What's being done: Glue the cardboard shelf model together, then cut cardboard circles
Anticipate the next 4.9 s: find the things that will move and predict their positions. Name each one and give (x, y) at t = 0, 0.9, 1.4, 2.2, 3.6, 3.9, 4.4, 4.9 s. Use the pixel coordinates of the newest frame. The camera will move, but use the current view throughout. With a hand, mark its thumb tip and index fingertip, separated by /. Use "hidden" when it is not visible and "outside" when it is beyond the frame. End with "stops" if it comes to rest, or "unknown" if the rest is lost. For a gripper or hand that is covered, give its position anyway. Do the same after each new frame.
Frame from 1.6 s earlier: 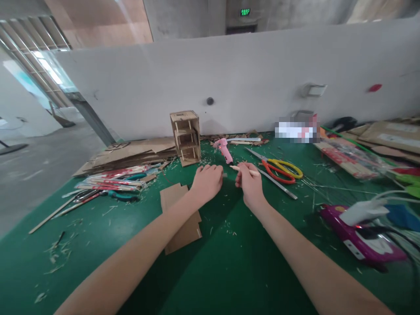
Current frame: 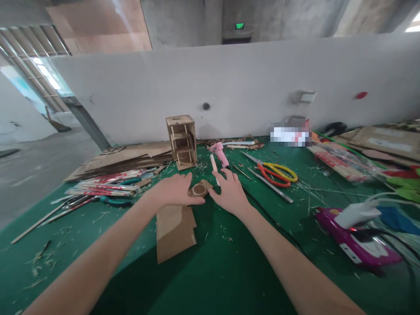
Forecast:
small cardboard piece with a pale ring: (199, 189) (201, 164) (194, 165) (186, 160) (195, 145) (197, 146) (202, 147) (203, 149)
red and yellow scissors: (270, 171) (270, 171) (263, 167) (240, 214) (233, 182) (232, 185) (236, 185) (235, 186)
flat wooden craft stick: (214, 164) (211, 177) stops
left hand: (200, 199)/(194, 181) (198, 178)/(200, 156) (196, 178)/(192, 163) (191, 170)/(188, 167) (204, 155)/(201, 163) (207, 158)/(204, 165) (208, 160)/(203, 167) (209, 163)/(204, 168)
right hand: (213, 189)/(213, 173) (261, 185)/(260, 182) (275, 176)/(274, 173) (231, 232)/(237, 232) (226, 203)/(220, 192) (219, 196)/(222, 192) (222, 187)/(228, 195) (222, 188)/(233, 198)

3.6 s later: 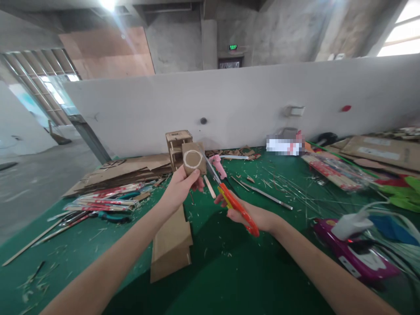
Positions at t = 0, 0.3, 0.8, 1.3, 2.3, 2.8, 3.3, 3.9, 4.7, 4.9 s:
small cardboard piece with a pale ring: (194, 159) (195, 160) (200, 161) (201, 163) (202, 166) (201, 166) (200, 168) (201, 170) stops
red and yellow scissors: (229, 196) (229, 198) (232, 198) (232, 200) (229, 199) (229, 199) (225, 202) stops
left hand: (202, 169)/(200, 177) (205, 172)/(202, 178) (206, 174)/(202, 181) (207, 177)/(202, 182) (212, 177)/(205, 186) (210, 177)/(208, 177) (202, 165)/(201, 167) (205, 169)/(204, 173) (206, 169)/(205, 170) (206, 170)/(207, 170)
right hand: (224, 216)/(218, 205) (217, 209)/(220, 205) (219, 200)/(225, 208) (220, 201)/(231, 211) (219, 201)/(229, 213) (220, 203)/(224, 214) (216, 205)/(224, 218) (217, 204)/(223, 218) (222, 205)/(222, 220) (220, 207)/(223, 219)

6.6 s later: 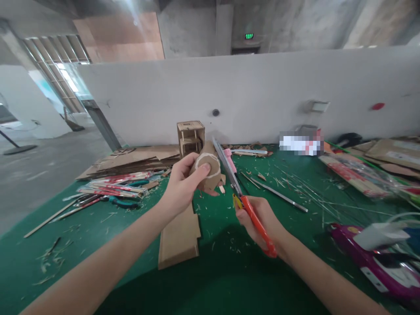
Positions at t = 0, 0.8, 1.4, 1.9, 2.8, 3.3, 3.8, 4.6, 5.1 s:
small cardboard piece with a pale ring: (208, 168) (208, 164) (210, 165) (205, 159) (208, 163) (205, 162) (203, 162) (204, 160) (205, 159)
left hand: (211, 165)/(210, 166) (214, 171)/(213, 167) (218, 171)/(215, 169) (211, 164)/(205, 163) (214, 167)/(208, 169) (211, 165)/(208, 163) (210, 169)/(210, 165) (210, 166)/(208, 162) (209, 165)/(207, 164)
right hand: (231, 209)/(243, 222) (232, 207)/(229, 208) (229, 204)/(243, 221) (232, 210)/(227, 211) (231, 203)/(238, 217) (231, 206)/(233, 218) (232, 212)/(235, 219) (232, 205)/(233, 215) (231, 209)/(235, 213)

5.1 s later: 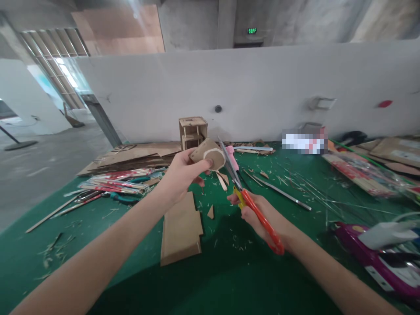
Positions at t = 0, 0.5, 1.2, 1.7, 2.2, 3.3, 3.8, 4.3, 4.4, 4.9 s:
small cardboard piece with a pale ring: (210, 156) (213, 157) (210, 158) (211, 158) (211, 159) (217, 168) (207, 156) stops
left hand: (214, 162)/(212, 160) (218, 163)/(215, 162) (223, 165)/(215, 158) (221, 163)/(218, 160) (220, 164)/(219, 161) (226, 173)/(225, 172) (218, 159)/(216, 158) (218, 159)/(215, 155) (219, 160)/(215, 157) (220, 161)/(217, 158)
right hand: (236, 207)/(239, 211) (234, 198)/(247, 218) (235, 206)/(236, 208) (235, 205)/(236, 208) (234, 200)/(247, 219) (235, 199)/(250, 214) (234, 206)/(238, 212) (234, 206)/(237, 212) (234, 206)/(237, 213) (233, 201)/(241, 214)

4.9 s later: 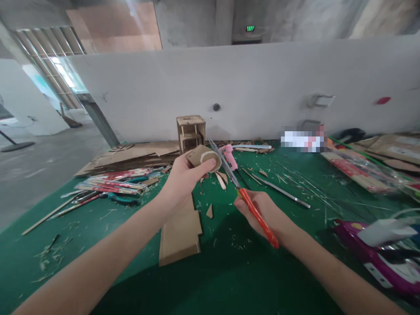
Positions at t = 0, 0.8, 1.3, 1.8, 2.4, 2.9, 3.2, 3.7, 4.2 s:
small cardboard piece with a pale ring: (205, 157) (208, 155) (209, 157) (208, 158) (214, 165) (209, 154) stops
left hand: (218, 160)/(215, 157) (218, 162)/(215, 162) (218, 164)/(217, 167) (217, 162)/(217, 166) (222, 173)/(220, 177) (218, 162)/(214, 163) (218, 158)/(214, 162) (222, 161)/(219, 164) (219, 158)/(217, 165)
right hand: (232, 200)/(240, 213) (232, 204)/(237, 205) (232, 201)/(248, 213) (233, 199)/(251, 210) (233, 199)/(251, 213) (237, 203)/(230, 201) (236, 202)/(229, 201) (234, 199)/(245, 213) (233, 199)/(249, 211)

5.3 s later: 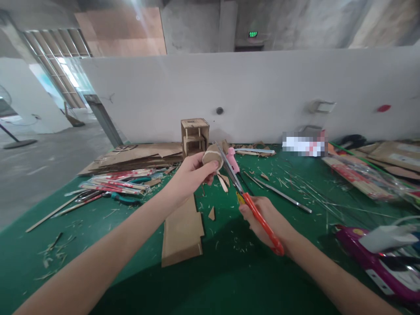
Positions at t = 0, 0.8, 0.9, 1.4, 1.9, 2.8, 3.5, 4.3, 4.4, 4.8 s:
left hand: (220, 163)/(217, 169) (223, 160)/(219, 168) (222, 160)/(218, 167) (220, 162)/(216, 169) (217, 162)/(212, 171) (223, 165)/(218, 174) (221, 163)/(217, 163) (215, 157)/(214, 161) (216, 158)/(215, 161) (219, 161)/(218, 164)
right hand: (236, 202)/(250, 219) (234, 203)/(251, 220) (235, 203)/(250, 219) (238, 207)/(234, 216) (238, 210)/(234, 209) (235, 205)/(245, 222) (237, 209)/(232, 208) (236, 208)/(236, 215) (236, 210)/(234, 211) (236, 203)/(237, 212)

